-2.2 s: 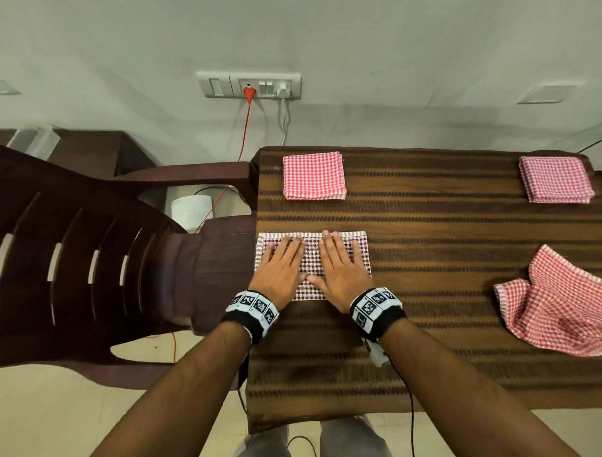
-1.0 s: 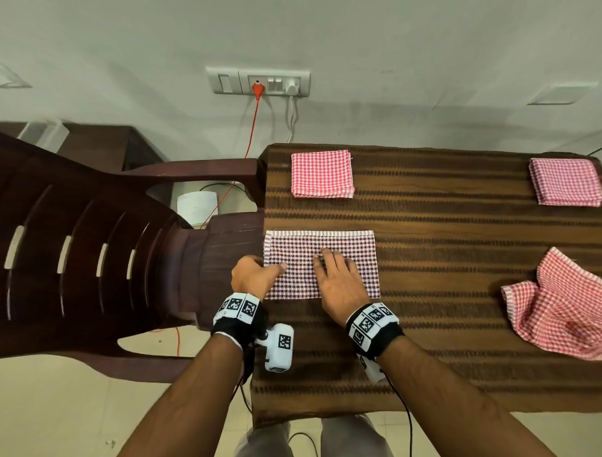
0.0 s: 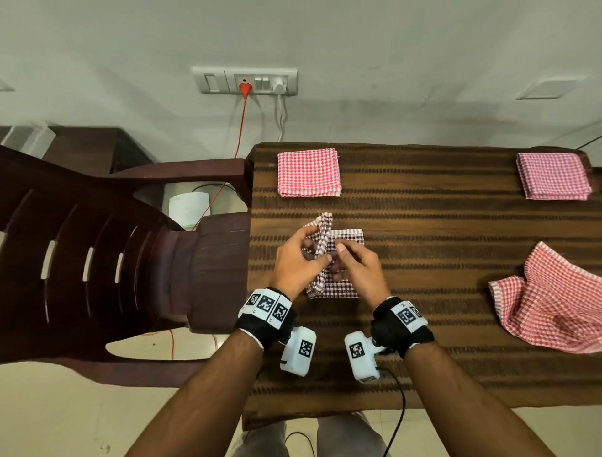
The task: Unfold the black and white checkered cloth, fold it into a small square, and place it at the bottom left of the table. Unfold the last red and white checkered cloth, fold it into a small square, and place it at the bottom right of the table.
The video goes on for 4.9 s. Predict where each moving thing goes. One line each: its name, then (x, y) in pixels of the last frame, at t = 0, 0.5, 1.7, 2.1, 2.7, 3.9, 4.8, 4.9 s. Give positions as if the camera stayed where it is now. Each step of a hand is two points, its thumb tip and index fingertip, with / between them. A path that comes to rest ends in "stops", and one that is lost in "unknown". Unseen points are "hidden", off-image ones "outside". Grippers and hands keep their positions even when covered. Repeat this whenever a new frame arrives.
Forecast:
black and white checkered cloth: (331, 258) (343, 260) (341, 267) (329, 298) (307, 347) (303, 358) (295, 355) (295, 355)
left hand: (330, 255)/(318, 229) (342, 267)/(337, 241) (323, 277)/(308, 286) (321, 319)/(315, 310) (283, 374)/(271, 343) (323, 344)/(332, 331) (508, 322)/(523, 292) (509, 323)/(524, 292)
right hand: (340, 247)/(334, 243) (353, 264)/(361, 252) (349, 275)/(350, 267) (339, 319)/(344, 303) (334, 362)/(343, 353) (397, 358)/(400, 356) (563, 348)/(556, 338) (573, 342)/(565, 333)

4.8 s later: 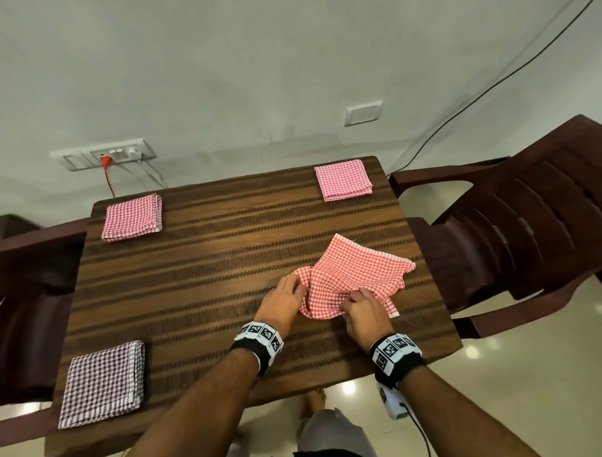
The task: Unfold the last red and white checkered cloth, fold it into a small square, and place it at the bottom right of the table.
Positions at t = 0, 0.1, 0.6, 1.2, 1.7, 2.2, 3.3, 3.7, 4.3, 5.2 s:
red and white checkered cloth: (352, 278) (353, 275) (323, 272) (307, 293) (294, 224) (305, 245) (309, 296) stops
left hand: (290, 307)/(301, 278) (291, 307)/(303, 278) (271, 263)/(280, 254) (189, 260)/(188, 255) (152, 213)/(150, 205) (181, 304)/(185, 293) (226, 375)/(222, 369) (295, 323)/(282, 297) (272, 312)/(258, 287) (255, 280)/(240, 259)
right hand: (350, 320)/(346, 313) (351, 313)/(345, 306) (359, 268)/(352, 250) (400, 235)/(394, 229) (439, 184)/(431, 175) (423, 243)/(418, 236) (411, 326)/(413, 324) (314, 320)/(319, 290) (342, 293)/(353, 268) (349, 260)/(363, 239)

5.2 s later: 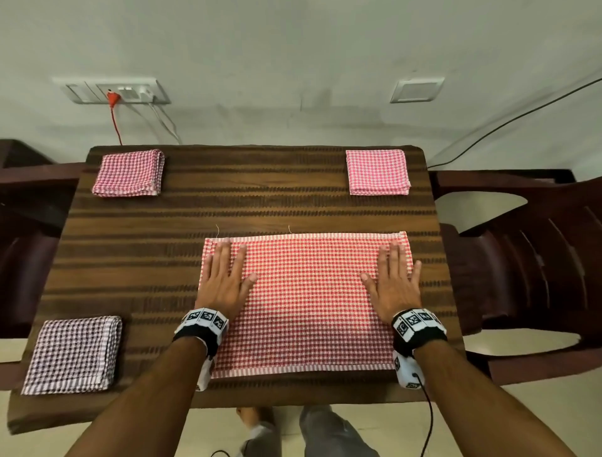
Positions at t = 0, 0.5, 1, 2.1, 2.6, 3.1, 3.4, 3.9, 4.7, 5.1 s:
red and white checkered cloth: (306, 302) (313, 301) (326, 296) (308, 302) (274, 306) (252, 306) (248, 306) (248, 306) (244, 311) (249, 308)
left hand: (253, 274)/(241, 246) (328, 253)/(321, 229) (400, 262)/(420, 252) (380, 246)/(372, 240) (256, 260)/(265, 235) (213, 274)/(218, 248) (207, 275)/(213, 254) (205, 277)/(209, 259) (286, 277)/(300, 249) (291, 282)/(301, 247)
right hand: (365, 272)/(386, 248) (404, 321)/(414, 305) (424, 351)/(430, 346) (384, 350)/(385, 342) (268, 352)/(268, 345) (204, 355)/(206, 353) (192, 361)/(195, 360) (185, 371)/(194, 353) (270, 305)/(297, 274) (279, 349)/(301, 311)

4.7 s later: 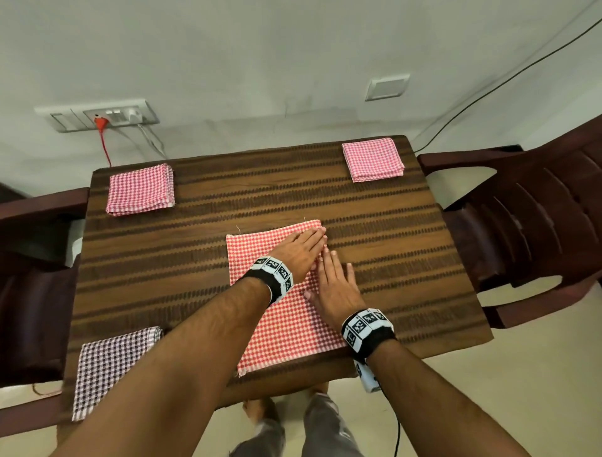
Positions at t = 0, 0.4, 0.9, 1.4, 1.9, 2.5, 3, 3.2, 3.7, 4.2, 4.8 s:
red and white checkered cloth: (284, 297) (286, 295) (289, 292) (289, 293) (288, 294) (289, 296) (288, 294) (287, 299) (280, 310) (279, 284) (279, 280)
left hand: (314, 261)/(322, 234) (318, 267)/(320, 234) (311, 282)/(314, 259) (253, 349)/(249, 336) (246, 356)/(237, 350) (256, 373)/(250, 365) (245, 370)/(249, 355) (242, 371)/(241, 360) (228, 369)/(227, 364) (222, 271)/(223, 274) (222, 260)/(222, 269)
right hand: (305, 289)/(322, 258) (320, 328)/(331, 291) (355, 359)/(346, 338) (345, 338)/(347, 325) (349, 339)/(347, 335) (350, 342)/(349, 333) (356, 342)/(350, 333) (353, 345)/(352, 340) (350, 337)/(349, 335) (328, 258)/(328, 259) (322, 248)/(324, 252)

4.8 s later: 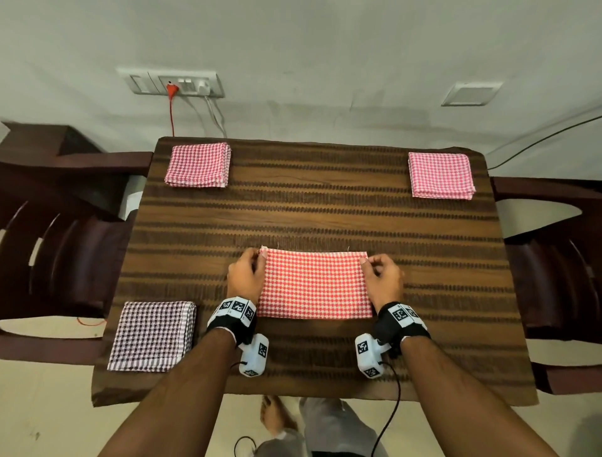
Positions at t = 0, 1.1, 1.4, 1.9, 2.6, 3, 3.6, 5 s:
red and white checkered cloth: (314, 284) (314, 285) (314, 285) (312, 285) (314, 285) (315, 284) (343, 283) (344, 285)
left hand: (262, 252)/(261, 260) (293, 296)/(280, 264) (276, 288)/(257, 266) (267, 282)/(256, 291) (276, 282)/(261, 288) (282, 288)/(269, 267) (337, 292)/(331, 264) (328, 292)/(319, 266)
right hand: (365, 262)/(366, 266) (333, 296)/(352, 267) (331, 297)/(352, 268) (313, 304)/(318, 275) (314, 303)/(319, 275) (313, 303)/(320, 274) (359, 270)/(348, 272) (358, 284)/(373, 270)

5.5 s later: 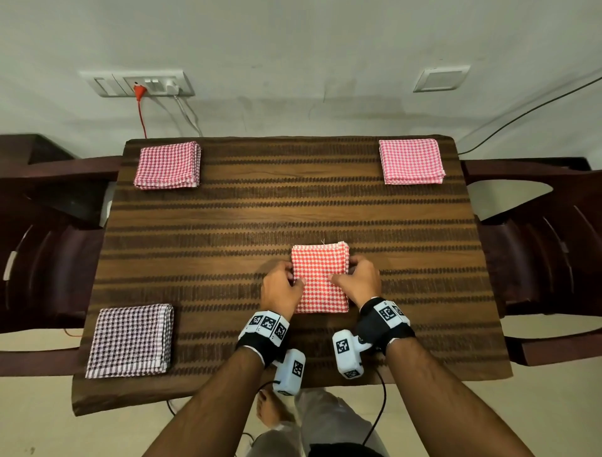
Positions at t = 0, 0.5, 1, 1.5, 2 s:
red and white checkered cloth: (321, 277) (329, 272) (372, 313) (423, 334) (445, 324)
left hand: (303, 278)/(293, 268) (311, 269)/(305, 265) (350, 330)/(350, 295) (391, 328)/(383, 310) (424, 347)/(413, 305)
right hand: (331, 276)/(344, 264) (337, 264)/(341, 257) (394, 315)/(398, 303) (458, 343)/(452, 337) (470, 338)/(480, 323)

